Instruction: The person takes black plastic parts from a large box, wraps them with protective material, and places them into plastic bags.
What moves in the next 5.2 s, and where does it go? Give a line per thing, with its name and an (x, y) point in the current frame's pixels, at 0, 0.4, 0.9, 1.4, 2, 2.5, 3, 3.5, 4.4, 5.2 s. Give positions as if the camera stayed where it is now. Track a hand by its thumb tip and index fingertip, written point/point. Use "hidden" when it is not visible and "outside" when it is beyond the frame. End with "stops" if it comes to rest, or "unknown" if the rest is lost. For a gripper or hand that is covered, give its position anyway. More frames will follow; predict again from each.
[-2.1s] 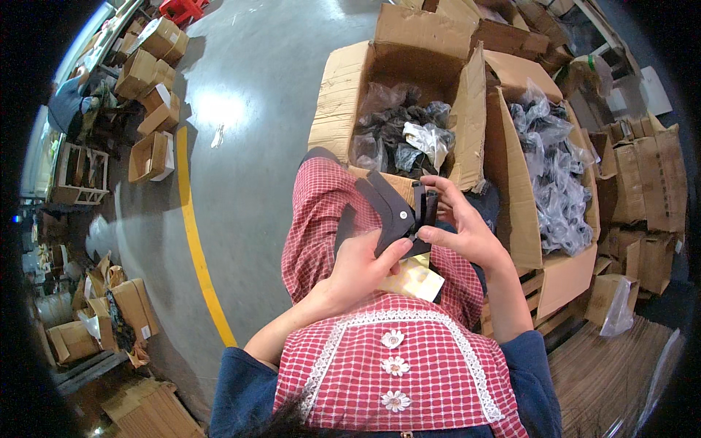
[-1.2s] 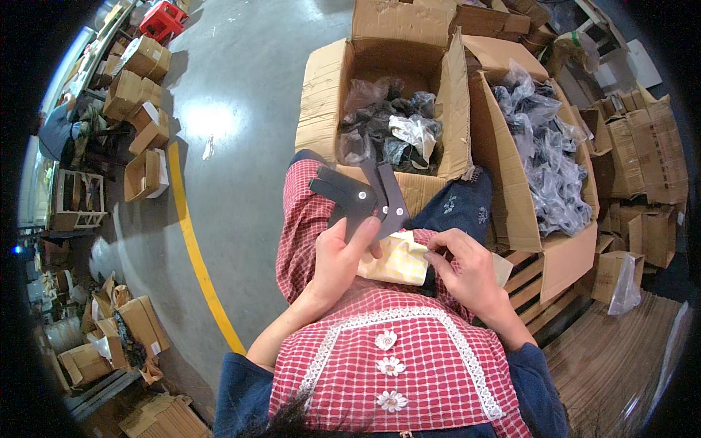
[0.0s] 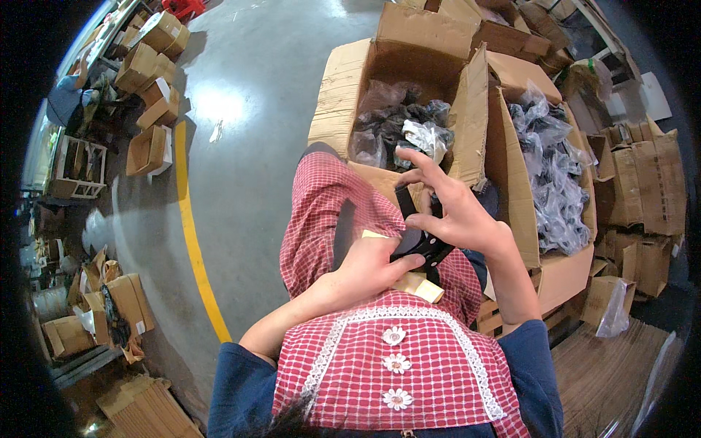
bunch of black plastic parts: (422, 232) (418, 233) (414, 234) (402, 214) (412, 224) (420, 226) (500, 204) (456, 210) (428, 215) (432, 193)
yellow sticker sheet: (414, 283) (414, 283) (414, 283) (414, 283) (414, 283) (429, 287) (409, 162) (379, 150) (389, 130) (389, 130)
left hand: (419, 258)/(406, 255) (419, 258)/(404, 261) (421, 259)/(404, 261) (405, 236)/(399, 248) (408, 260)/(398, 260) (411, 278)/(411, 268) (393, 140)/(414, 133) (379, 123)/(388, 114) (419, 193)/(432, 206) (399, 180)/(424, 181)
right hand: (416, 224)/(401, 156) (427, 233)/(431, 228) (423, 233)/(426, 225) (446, 210)/(455, 182) (426, 250)/(429, 219) (412, 237)/(411, 206) (505, 223)/(501, 186) (465, 226)/(454, 193) (448, 216)/(445, 188) (456, 196)/(450, 191)

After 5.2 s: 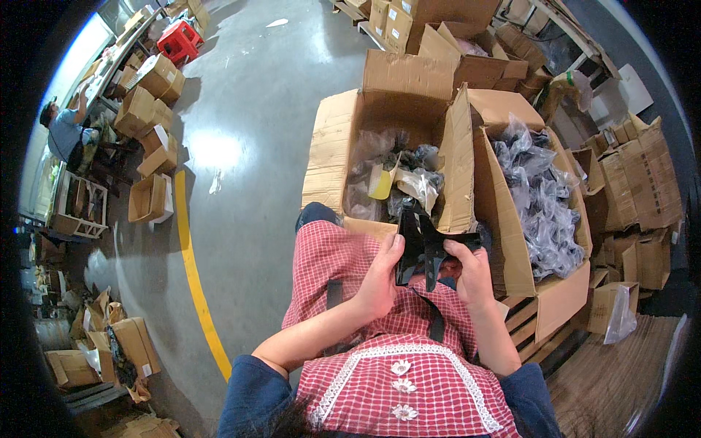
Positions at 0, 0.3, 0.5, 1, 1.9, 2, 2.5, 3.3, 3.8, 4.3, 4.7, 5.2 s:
bunch of black plastic parts: (425, 245) (422, 249) (424, 251) (436, 290) (425, 285) (426, 285) (416, 290) (425, 267) (423, 271) (413, 277) (420, 267) (421, 280)
left hand: (393, 237)/(417, 234) (395, 239)/(408, 234) (397, 238)/(408, 234) (417, 253)/(431, 268) (412, 263)/(432, 278) (414, 262)/(432, 280) (406, 253)/(429, 278) (395, 243)/(423, 263) (397, 242)/(423, 265) (405, 249)/(424, 272) (407, 253)/(429, 272) (418, 292)/(431, 271)
right hand: (448, 246)/(441, 241) (443, 249)/(443, 246) (452, 249)/(450, 239) (462, 274)/(455, 265) (433, 257)/(430, 248) (434, 256)/(431, 249) (488, 208)/(475, 211) (470, 263)/(462, 244) (466, 295)/(456, 292) (440, 340)/(433, 326) (415, 323)/(401, 315) (435, 280)/(436, 246)

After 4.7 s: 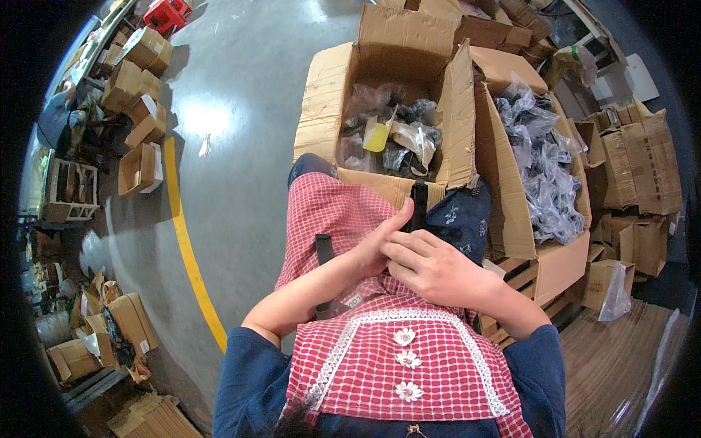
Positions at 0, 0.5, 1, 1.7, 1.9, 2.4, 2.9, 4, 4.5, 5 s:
bunch of black plastic parts: (418, 217) (419, 233) (419, 220) (432, 203) (430, 202) (514, 230) (529, 221) (496, 264) (493, 294) (492, 249)
clear plastic bag: (371, 99) (371, 99) (371, 99) (387, 47) (409, 109) (456, 118) (489, 261) (492, 295) (502, 304) (496, 252)
left hand: (403, 203)/(427, 224) (415, 245)/(429, 224) (412, 226)/(415, 224) (398, 69)/(403, 71) (394, 115)/(395, 113) (438, 98)/(443, 92) (452, 253)/(467, 251) (447, 262)/(465, 260) (477, 238)/(500, 238) (476, 245)/(482, 254)
right hand: (413, 276)/(398, 268) (434, 231)/(434, 196) (434, 212)/(429, 199) (444, 205)/(445, 193) (448, 203)/(449, 193) (521, 242)/(522, 236) (541, 240)/(551, 228) (529, 255)/(516, 243) (506, 285)/(501, 274) (504, 262)/(497, 214)

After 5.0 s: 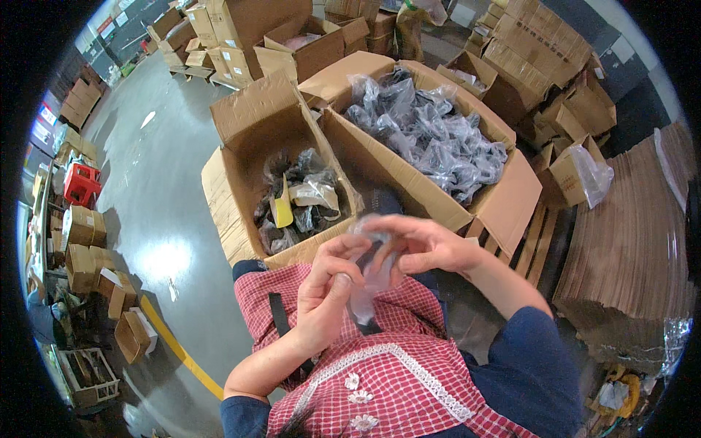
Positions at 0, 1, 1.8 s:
bunch of black plastic parts: (375, 265) (431, 126) hidden
clear plastic bag: (372, 268) (432, 120) hidden
left hand: (349, 275)/(360, 278) (313, 222)/(315, 211) (296, 242)/(283, 235)
right hand: (398, 266)/(370, 228) (441, 124)/(446, 122) (292, 189)/(302, 179)

